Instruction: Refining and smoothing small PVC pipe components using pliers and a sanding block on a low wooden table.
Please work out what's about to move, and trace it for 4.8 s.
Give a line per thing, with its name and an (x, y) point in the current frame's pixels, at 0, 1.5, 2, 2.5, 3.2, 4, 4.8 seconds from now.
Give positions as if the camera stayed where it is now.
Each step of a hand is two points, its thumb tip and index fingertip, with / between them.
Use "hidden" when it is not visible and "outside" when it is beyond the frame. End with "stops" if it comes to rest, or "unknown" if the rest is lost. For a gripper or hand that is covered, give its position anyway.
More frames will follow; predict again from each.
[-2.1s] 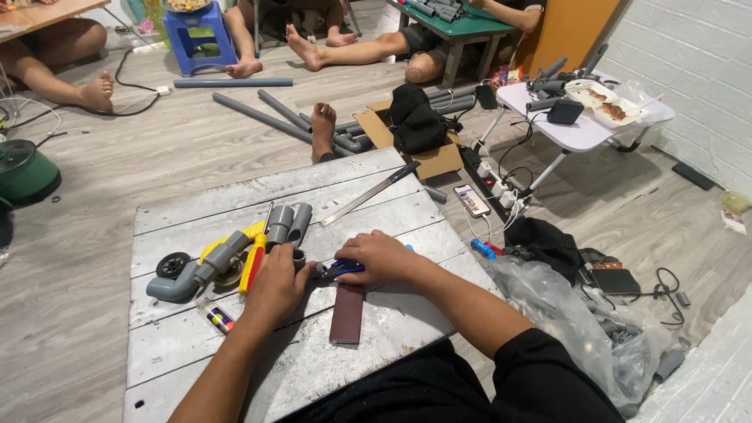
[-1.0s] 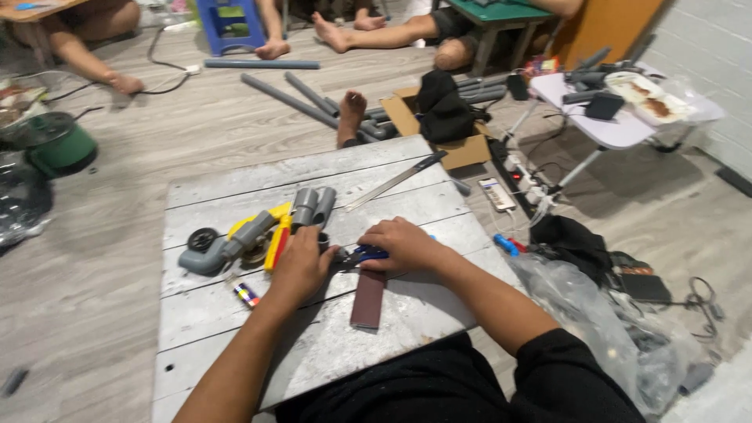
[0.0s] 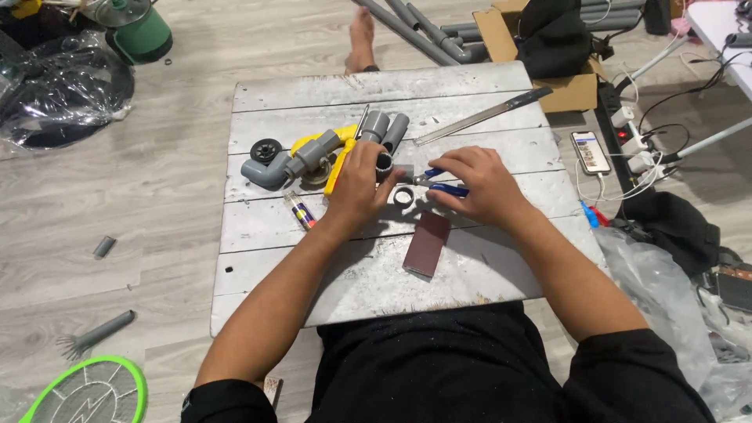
blue-handled cutting pliers: (437, 182) (447, 189) (446, 175) (525, 132) (565, 123) (446, 167) (442, 185)
small gray PVC pipe elbow piece: (385, 168) (381, 163) (377, 165) (381, 164) (336, 139) (369, 153) (399, 172)
left hand: (404, 169)/(386, 152) (399, 161)/(383, 150) (391, 169)/(377, 152) (394, 165)/(382, 150) (309, 116)/(325, 126) (387, 154)/(372, 140) (404, 182)/(405, 162)
right hand: (429, 194)/(431, 164) (436, 199)/(435, 172) (436, 189)/(433, 161) (554, 108)/(511, 110) (601, 104)/(559, 92) (433, 183)/(437, 146) (430, 198)/(429, 170)

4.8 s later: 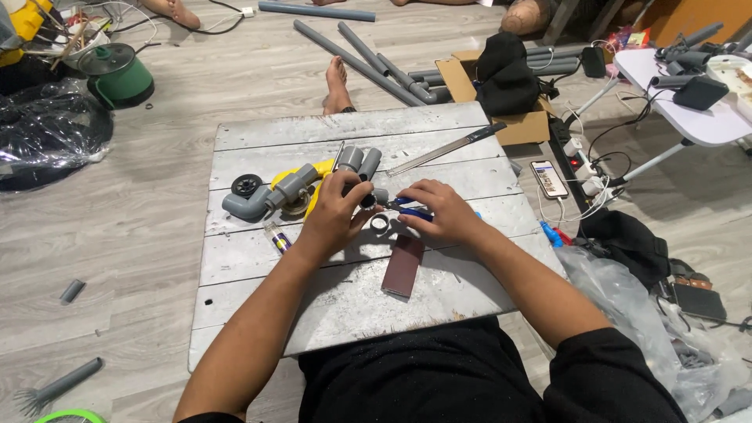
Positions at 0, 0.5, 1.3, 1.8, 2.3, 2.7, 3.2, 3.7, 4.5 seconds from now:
blue-handled cutting pliers: (409, 208) (409, 212) (406, 211) (407, 209) (416, 199) (423, 198) (414, 204) stops
left hand: (375, 206)/(374, 188) (375, 204)/(371, 185) (378, 203)/(366, 184) (379, 205)/(362, 186) (382, 210)/(372, 188) (374, 207)/(374, 188) (383, 216)/(383, 199) stops
right hand: (399, 220)/(397, 195) (403, 221)/(400, 200) (398, 218)/(396, 200) (401, 219)/(399, 197) (406, 208)/(404, 183) (414, 202)/(407, 187) (414, 199)/(403, 201) (415, 194)/(405, 206) (412, 200)/(402, 203)

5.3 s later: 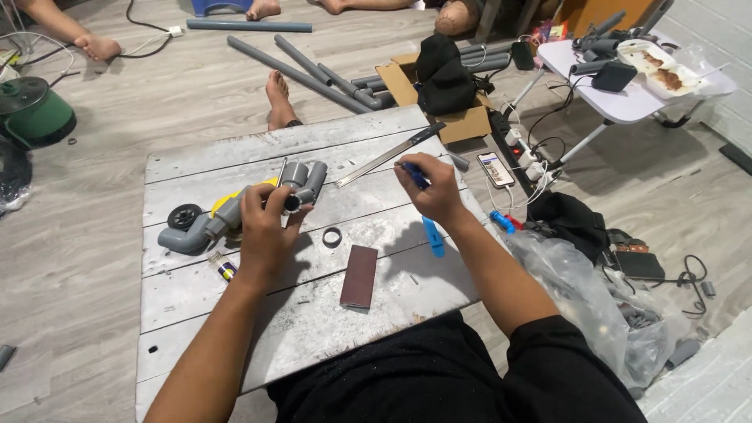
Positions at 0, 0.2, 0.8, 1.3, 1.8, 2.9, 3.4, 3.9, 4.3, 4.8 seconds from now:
blue-handled cutting pliers: (414, 174) (406, 179) (374, 211) (364, 215) (366, 218) (370, 219) (368, 213) (365, 214) stops
small gray PVC pipe elbow piece: (294, 201) (301, 201) (320, 215) (326, 222) (323, 222) (324, 228) (331, 230) (315, 219) stops
left hand: (311, 205)/(294, 192) (316, 208)/(301, 192) (324, 225)/(320, 207) (334, 233)/(327, 215) (329, 236)/(325, 215) (326, 236)/(327, 221) (335, 242)/(333, 224) (327, 230)/(317, 210) (328, 224)/(318, 206) (328, 218)/(316, 204)
right hand: (395, 169)/(397, 163) (389, 174)/(387, 170) (367, 220)/(360, 204) (361, 228)/(354, 207) (361, 233)/(354, 212) (362, 235)/(361, 213) (364, 225)/(363, 196) (361, 226)/(359, 197) (363, 230)/(357, 199) (362, 230)/(355, 205)

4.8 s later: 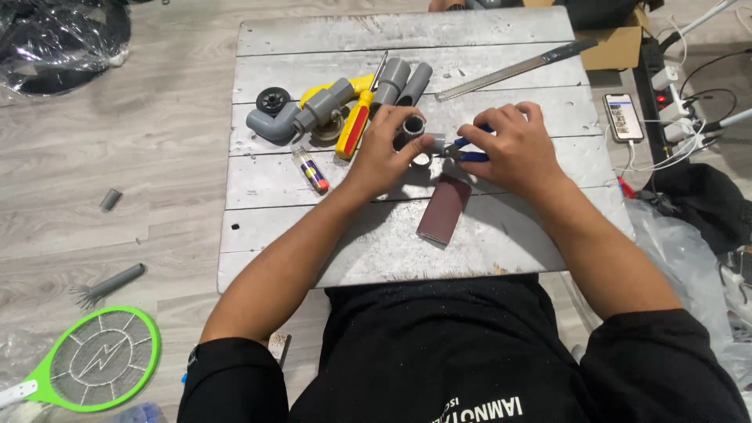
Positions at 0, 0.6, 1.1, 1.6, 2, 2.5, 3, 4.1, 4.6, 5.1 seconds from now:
blue-handled cutting pliers: (468, 149) (464, 163) (469, 144) (475, 135) (468, 146) (462, 153) (457, 160) (450, 168) (455, 167) (456, 162)
left hand: (436, 139)/(423, 119) (430, 134)/(419, 125) (407, 110)/(409, 119) (404, 105)/(407, 111) (418, 118)/(413, 120) (428, 133)/(412, 123) (429, 138)/(415, 127) (427, 133)/(415, 132) (426, 131)/(411, 132) (420, 124)/(412, 132)
right hand: (461, 162)/(463, 131) (461, 172)/(462, 149) (466, 149)/(470, 129) (468, 141)/(473, 114) (466, 152)/(465, 124) (463, 161)/(462, 133) (460, 168)/(459, 144) (457, 176)/(455, 152) (457, 173)/(454, 150) (460, 169)/(457, 145)

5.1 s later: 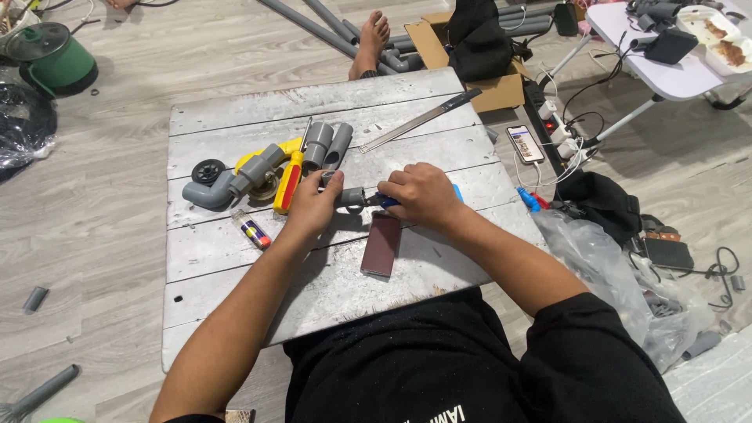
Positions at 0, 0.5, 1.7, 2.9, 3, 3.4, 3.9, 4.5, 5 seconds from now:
blue-handled cutting pliers: (383, 200) (394, 183) stops
small gray PVC pipe elbow piece: (341, 192) (325, 174) (343, 186) (345, 187) stops
left hand: (342, 171)/(339, 179) (315, 154)/(320, 161) (356, 184)/(345, 170) (358, 188)/(346, 173) (358, 188)/(345, 172) (357, 189)/(346, 174) (356, 185)/(344, 172) (364, 193)/(355, 178) (359, 192)/(348, 178)
right hand: (387, 205)/(381, 185) (387, 188)/(387, 169) (388, 197)/(385, 174) stops

